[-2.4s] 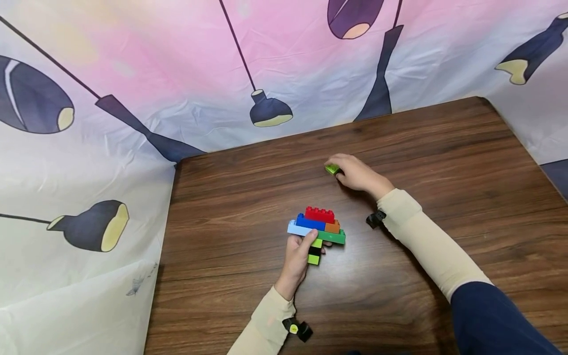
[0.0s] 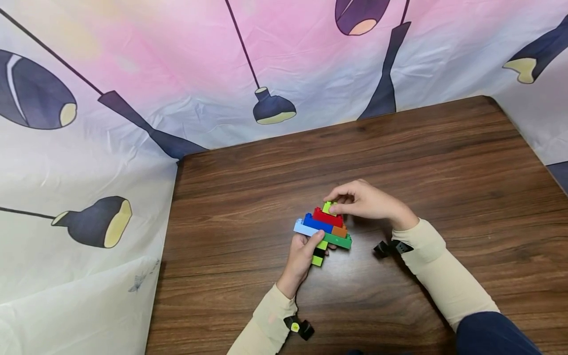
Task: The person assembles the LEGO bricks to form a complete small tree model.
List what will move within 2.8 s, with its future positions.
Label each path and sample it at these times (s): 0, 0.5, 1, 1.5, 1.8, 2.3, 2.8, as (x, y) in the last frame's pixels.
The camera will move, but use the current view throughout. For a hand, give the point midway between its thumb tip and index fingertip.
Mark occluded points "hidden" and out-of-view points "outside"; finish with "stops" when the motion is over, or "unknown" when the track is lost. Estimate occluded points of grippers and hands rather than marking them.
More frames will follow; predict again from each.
multicolored LEGO tree model: (324, 235) (323, 235) (323, 235) (321, 235) (318, 234) (326, 231) (345, 227)
lime green square LEGO brick: (329, 208) (328, 209) (327, 210) (325, 210) (320, 205) (327, 206) (343, 210)
left hand: (318, 228) (317, 227) (315, 226) (314, 226) (310, 224) (307, 223) (316, 228)
right hand: (321, 209) (320, 210) (319, 211) (317, 210) (317, 211) (334, 227) (354, 222)

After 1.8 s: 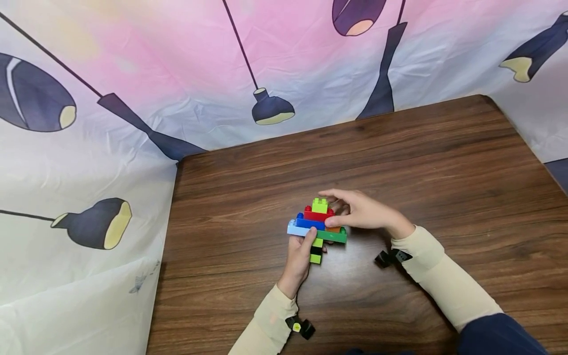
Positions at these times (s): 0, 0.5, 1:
multicolored LEGO tree model: (318, 234) (326, 231) (345, 227)
lime green square LEGO brick: (319, 205) (326, 205) (342, 209)
right hand: (317, 211) (334, 227) (354, 222)

